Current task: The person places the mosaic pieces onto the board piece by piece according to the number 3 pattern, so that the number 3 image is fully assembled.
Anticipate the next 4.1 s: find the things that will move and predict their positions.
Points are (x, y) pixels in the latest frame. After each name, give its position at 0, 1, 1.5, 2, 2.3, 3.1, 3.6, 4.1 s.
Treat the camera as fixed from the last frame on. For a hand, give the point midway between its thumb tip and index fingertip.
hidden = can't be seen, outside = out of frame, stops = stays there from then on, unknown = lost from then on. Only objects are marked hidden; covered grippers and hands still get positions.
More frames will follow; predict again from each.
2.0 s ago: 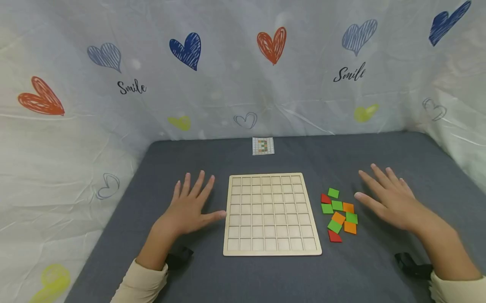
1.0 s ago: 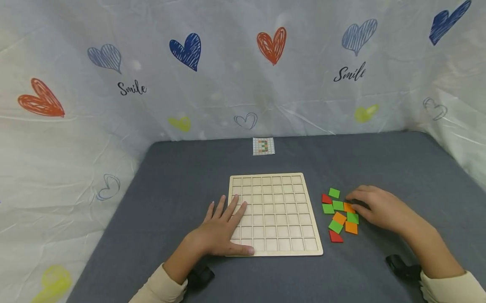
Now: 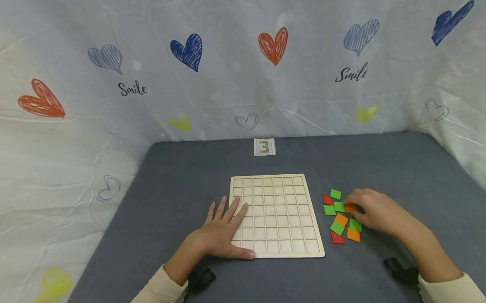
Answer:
orange square tile: (350, 209) (323, 198) (304, 193) (288, 194) (279, 192) (264, 192) (261, 190) (256, 193)
right hand: (346, 212) (318, 201) (299, 198) (284, 197) (276, 194) (261, 194) stops

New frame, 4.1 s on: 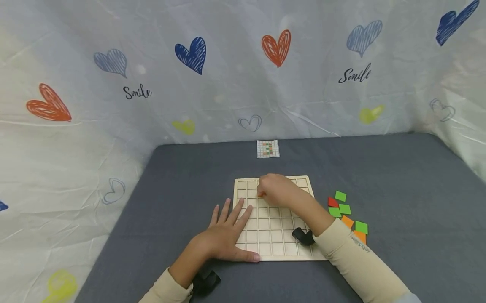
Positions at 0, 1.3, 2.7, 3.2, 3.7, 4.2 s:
green square tile: (340, 196) (338, 196) (322, 185) (305, 185) (292, 188) (279, 192)
right hand: (263, 198) (346, 194) (329, 185) (301, 186) (291, 189) (280, 193)

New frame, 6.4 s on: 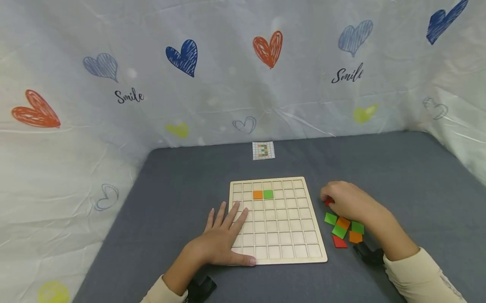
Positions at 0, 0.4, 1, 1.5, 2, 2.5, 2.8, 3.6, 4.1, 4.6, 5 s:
red quarter-circle tile: (329, 201) (326, 197) (319, 196) (309, 194) (297, 193) (287, 194) (284, 193) (278, 193) stops
right hand: (325, 205) (321, 197) (316, 198) (305, 197) (295, 196) (284, 197) (284, 197) (276, 198) (276, 198) (278, 200) (281, 203)

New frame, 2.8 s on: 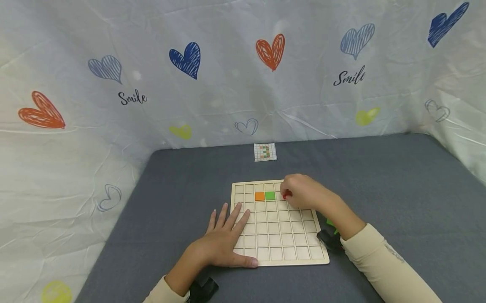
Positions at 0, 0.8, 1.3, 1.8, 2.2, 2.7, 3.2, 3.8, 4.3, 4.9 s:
green square tile: (330, 222) (330, 222) (330, 222) (330, 222) (330, 222) (330, 222) (332, 220) (335, 213) (333, 210) (320, 206)
right hand: (286, 198) (278, 199) (278, 200) (280, 201) (283, 205) (320, 206) (326, 220) (327, 217) (326, 213) (313, 210)

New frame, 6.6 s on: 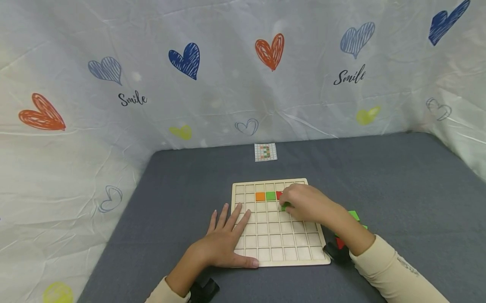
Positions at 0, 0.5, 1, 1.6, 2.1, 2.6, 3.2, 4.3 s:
orange square tile: (346, 226) (346, 226) (346, 226) (346, 226) (346, 226) (347, 225) (341, 220) (328, 215)
right hand: (287, 210) (284, 210) (281, 208) (287, 212) (324, 212) (342, 230) (337, 226) (322, 218)

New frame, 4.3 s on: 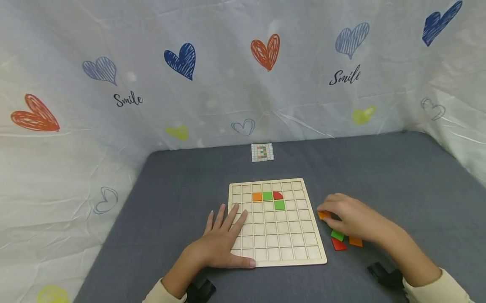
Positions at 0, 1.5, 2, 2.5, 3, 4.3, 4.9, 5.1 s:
orange square tile: (324, 215) (281, 218) stops
right hand: (319, 218) (284, 221) (283, 221) (283, 220) (289, 231) (335, 216) (347, 215) (348, 217)

